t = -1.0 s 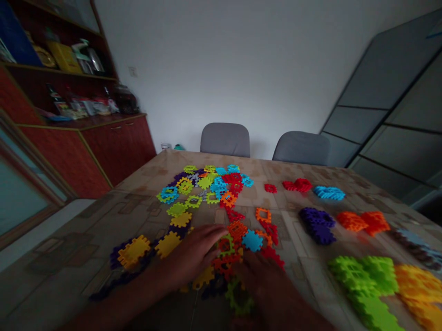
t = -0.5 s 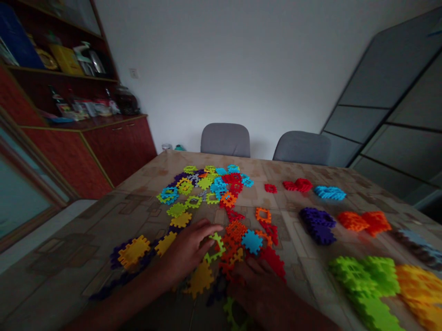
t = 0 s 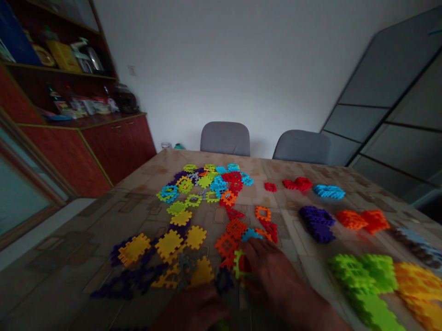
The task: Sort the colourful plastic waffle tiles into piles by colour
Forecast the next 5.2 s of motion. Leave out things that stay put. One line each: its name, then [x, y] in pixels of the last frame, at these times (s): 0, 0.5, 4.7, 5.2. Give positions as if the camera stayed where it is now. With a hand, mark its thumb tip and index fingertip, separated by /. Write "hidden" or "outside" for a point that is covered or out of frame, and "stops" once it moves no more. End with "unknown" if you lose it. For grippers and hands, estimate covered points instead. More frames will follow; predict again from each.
green square frame tile: [240, 264] [242, 282] [218, 326] [218, 326]
green square frame tile: [194, 200] [194, 200] [194, 260] [208, 289]
green square frame tile: [213, 197] [213, 197] [213, 197] [210, 297]
left hand: [223, 322]/[225, 322] [199, 237]/[206, 236] [194, 272]/[198, 231] [205, 306]/[218, 258]

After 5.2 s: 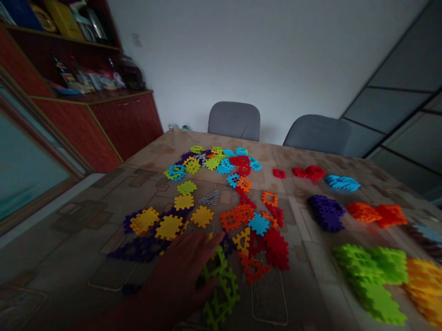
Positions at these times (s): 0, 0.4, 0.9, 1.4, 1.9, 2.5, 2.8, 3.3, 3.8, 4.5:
green square frame tile: [222, 293] [222, 293] [215, 296] [224, 289] [230, 291] [224, 293] [223, 295] [222, 301] [221, 304] [269, 321]
green square frame tile: [220, 309] [220, 309] [216, 312] [224, 292] [230, 294] [224, 295] [223, 297] [222, 303] [220, 306] [269, 322]
green square frame tile: [213, 261] [208, 249] [202, 242] [203, 243] [228, 288] [225, 290] [223, 292] [223, 299] [221, 302] [270, 319]
green square frame tile: [213, 268] [208, 252] [202, 244] [203, 246] [229, 290] [225, 292] [223, 294] [224, 301] [222, 304] [271, 320]
solid green square tile: [186, 188] [186, 188] [186, 188] [186, 188] [186, 188] [186, 188] [186, 188] [186, 188] [188, 186] [223, 246]
left hand: [209, 274]/[223, 235] [199, 260]/[216, 221] [193, 249]/[208, 211] [194, 252]/[210, 215] [215, 300]/[241, 257] [187, 263]/[201, 242] [191, 266]/[205, 255] [195, 225]/[200, 216] [193, 184]/[192, 181] [219, 230]/[233, 229]

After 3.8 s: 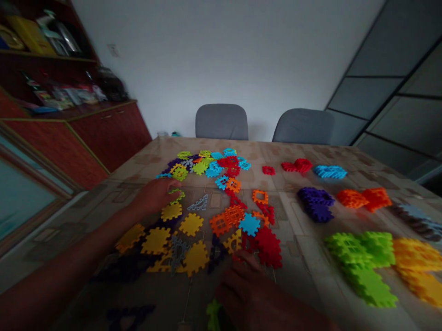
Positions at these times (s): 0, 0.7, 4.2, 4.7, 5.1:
green square frame tile: [214, 315] [267, 324] [403, 292] [393, 286] [390, 285]
green square frame tile: [214, 317] [267, 325] hidden hidden hidden
green square frame tile: [214, 314] [267, 323] hidden hidden hidden
green square frame tile: [214, 315] [267, 324] hidden hidden hidden
solid green square tile: [176, 195] [212, 254] hidden hidden hidden
left hand: [181, 192]/[180, 189] [207, 237]/[222, 234] unknown
right hand: [215, 302]/[217, 302] [265, 316]/[258, 309] [433, 317]/[416, 291] [425, 309]/[409, 294] [426, 311]/[407, 292]

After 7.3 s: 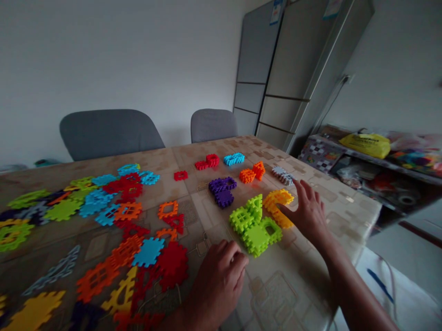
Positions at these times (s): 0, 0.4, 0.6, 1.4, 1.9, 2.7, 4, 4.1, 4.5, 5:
right hand: [280, 201]/[291, 180] [267, 204]/[269, 181] [269, 205]/[269, 181] [280, 214]/[287, 190] [288, 220]/[300, 197] [287, 220]/[295, 198] [268, 202]/[266, 192] [268, 201]/[266, 193] [265, 199]/[263, 199] [285, 186]/[281, 185]

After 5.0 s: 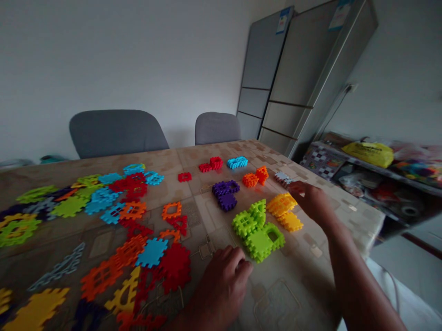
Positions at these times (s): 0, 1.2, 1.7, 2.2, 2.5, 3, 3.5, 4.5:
right hand: [288, 192]/[285, 191] [283, 190]/[285, 189] [281, 193]/[283, 191] [279, 192]/[279, 190] [300, 204]/[286, 190] unknown

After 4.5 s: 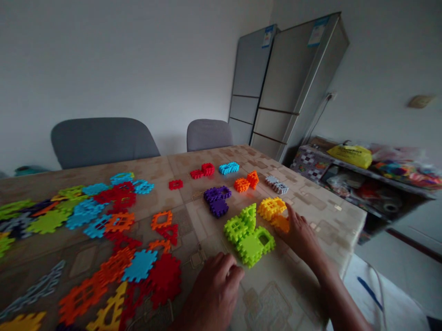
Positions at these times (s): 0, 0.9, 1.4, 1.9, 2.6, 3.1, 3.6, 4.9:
left hand: [228, 281]/[240, 285] [228, 281]/[241, 285] [228, 281]/[241, 286] [227, 281]/[241, 285] [228, 281]/[240, 286] [238, 290]/[236, 290] outside outside
right hand: [278, 227]/[285, 205] [277, 227]/[282, 205] [278, 229]/[284, 204] [277, 228]/[282, 205] [275, 201]/[277, 197] unknown

